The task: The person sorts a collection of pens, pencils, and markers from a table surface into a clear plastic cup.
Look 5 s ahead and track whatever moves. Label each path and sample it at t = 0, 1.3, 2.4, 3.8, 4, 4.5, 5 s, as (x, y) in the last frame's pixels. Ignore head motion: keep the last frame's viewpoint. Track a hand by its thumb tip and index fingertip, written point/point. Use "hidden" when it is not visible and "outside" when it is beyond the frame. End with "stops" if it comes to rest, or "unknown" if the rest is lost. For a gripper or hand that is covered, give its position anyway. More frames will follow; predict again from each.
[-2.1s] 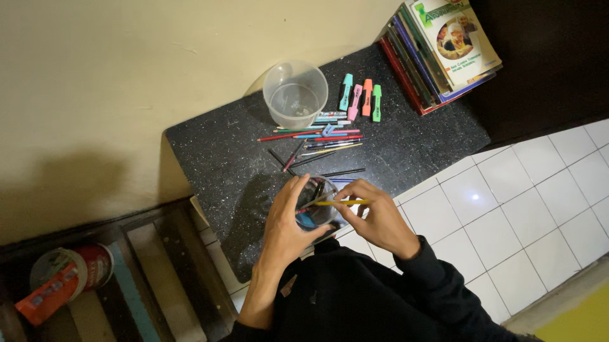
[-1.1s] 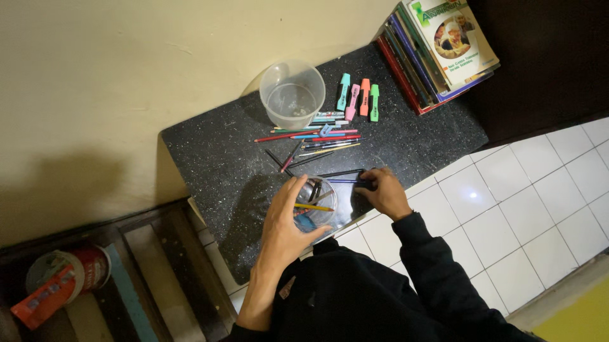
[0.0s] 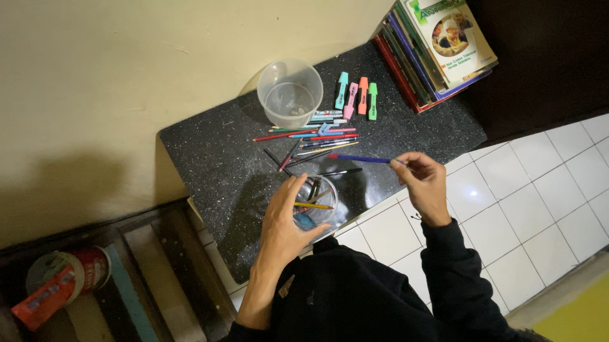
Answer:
blue paintbrush: (366, 159) (325, 193) hidden hidden hidden hidden hidden
black pen: (340, 172) (340, 172) (340, 172) (344, 173) (374, 168) (355, 170) (332, 188)
left hand: (330, 228)/(304, 175) (330, 228)/(304, 174) (331, 228)/(305, 173) (330, 229)/(302, 175) (331, 231)/(291, 170) (334, 230)/(299, 176) (332, 227)/(299, 177)
right hand: (394, 165)/(395, 162) (332, 197)/(329, 188) (348, 188)/(345, 182) (347, 178)/(350, 172) (378, 163)/(376, 154) (360, 173)/(359, 167) (335, 193)/(332, 181)

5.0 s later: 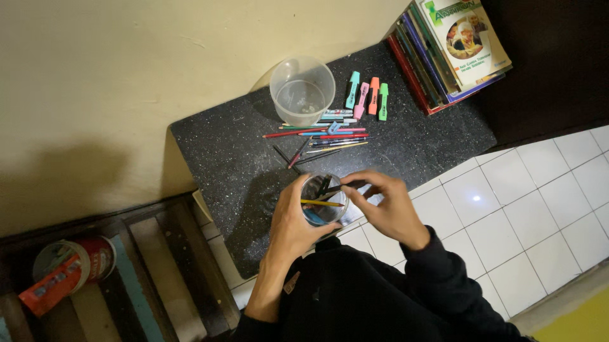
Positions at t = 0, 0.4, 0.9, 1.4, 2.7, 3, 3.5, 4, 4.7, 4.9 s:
small clear plastic cup: (322, 199) (322, 199) (324, 202) (323, 201) (297, 207) (300, 206) (300, 206) (300, 204) (311, 205) (312, 207)
yellow pencil: (322, 202) (321, 203) (323, 205) (323, 204) (295, 211) (297, 210) (298, 210) (298, 207) (309, 207) (311, 209)
black pen: (343, 186) (327, 191) hidden hidden hidden hidden hidden hidden hidden hidden
black pencil: (286, 159) (286, 159) (286, 159) (286, 159) (288, 163) (288, 166) (289, 170) (284, 172) (309, 170) (316, 172)
left hand: (340, 226)/(309, 174) (341, 226)/(308, 174) (341, 228)/(311, 175) (339, 227)/(312, 175) (317, 235)/(282, 182) (316, 234)/(284, 182) (317, 232)/(286, 182) (317, 232)/(284, 180) (329, 238)/(295, 176) (331, 241)/(296, 178)
right hand: (345, 192)/(342, 180) (328, 189)/(329, 169) (333, 190)/(336, 170) (347, 177)/(345, 169) (309, 189)/(314, 184) (309, 190)/(315, 185) (308, 190)/(315, 184) (312, 192)/(317, 184) (331, 190)/(334, 185) (336, 186)/(340, 185)

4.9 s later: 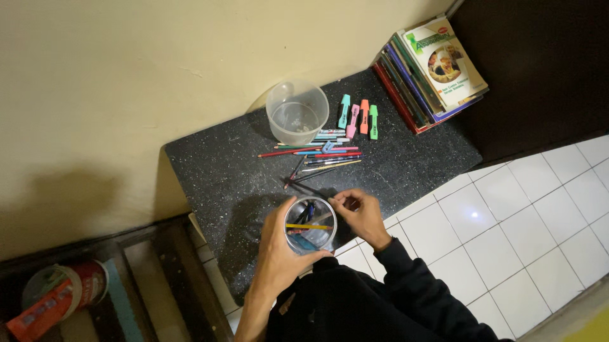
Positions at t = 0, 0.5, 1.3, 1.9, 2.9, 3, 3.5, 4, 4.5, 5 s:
black pencil: (312, 190) (320, 178) (334, 169) (336, 198) (309, 207) hidden hidden hidden hidden hidden
left hand: (329, 257)/(293, 197) (332, 256)/(295, 197) (328, 247)/(294, 195) stops
right hand: (332, 203)/(335, 201) (345, 194)/(349, 194) (369, 186)/(371, 184) (365, 198)/(366, 193) (306, 209)/(315, 180) (304, 210)/(313, 177) (306, 209)/(313, 183) (319, 207)/(315, 191) (309, 203)/(308, 189) (310, 204)/(310, 192)

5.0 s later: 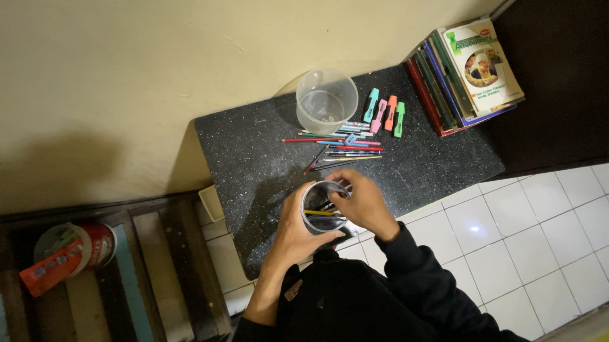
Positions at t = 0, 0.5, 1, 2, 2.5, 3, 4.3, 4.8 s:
black pencil: (333, 165) (333, 165) (331, 165) (394, 166) (350, 183) (335, 184) (329, 195) hidden
right hand: (328, 192)/(328, 180) (356, 177)/(359, 170) (329, 172)/(331, 165) (401, 186)/(389, 164) (339, 193)/(336, 183) (332, 192)/(336, 182) (341, 204)/(336, 189) (333, 204)/(330, 192)

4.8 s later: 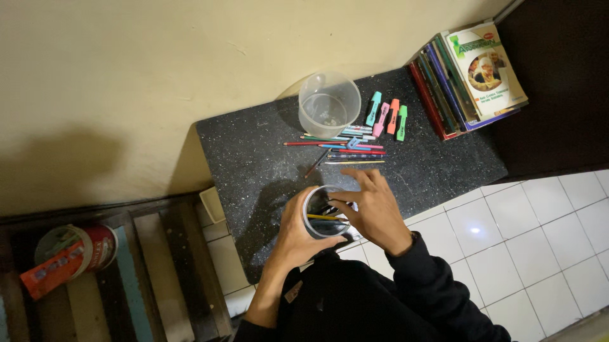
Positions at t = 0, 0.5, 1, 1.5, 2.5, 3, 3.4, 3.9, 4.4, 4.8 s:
dark pencil: (355, 160) (355, 160) (355, 160) (356, 166) (402, 163) (353, 190) (338, 201) (336, 202) hidden hidden
wooden paintbrush: (354, 162) (354, 162) (354, 162) (353, 168) (350, 173) stops
right hand: (336, 206)/(332, 195) (365, 193)/(358, 176) (362, 177)/(366, 158) (362, 177)/(364, 169) (391, 169)/(386, 163) (338, 196)/(339, 187) (343, 197)/(342, 189) (345, 199)/(343, 188) (360, 185)/(363, 173) (354, 181)/(359, 176)

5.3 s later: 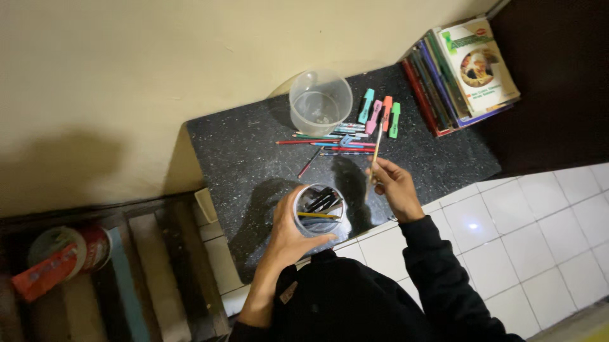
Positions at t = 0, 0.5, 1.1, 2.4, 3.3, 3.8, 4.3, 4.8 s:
wooden paintbrush: (377, 150) (373, 173) (373, 214) (334, 198) (326, 197) (321, 203) stops
red pencil: (353, 150) (353, 150) (353, 150) (353, 150) (353, 150) (353, 150) (351, 152) (348, 163)
right hand: (375, 166)/(367, 160) (367, 187)/(362, 177) (393, 217)/(368, 220) (336, 199)/(336, 186) (342, 196)/(342, 176) (359, 180)/(362, 161) (355, 164)/(367, 149) (357, 171)/(362, 162)

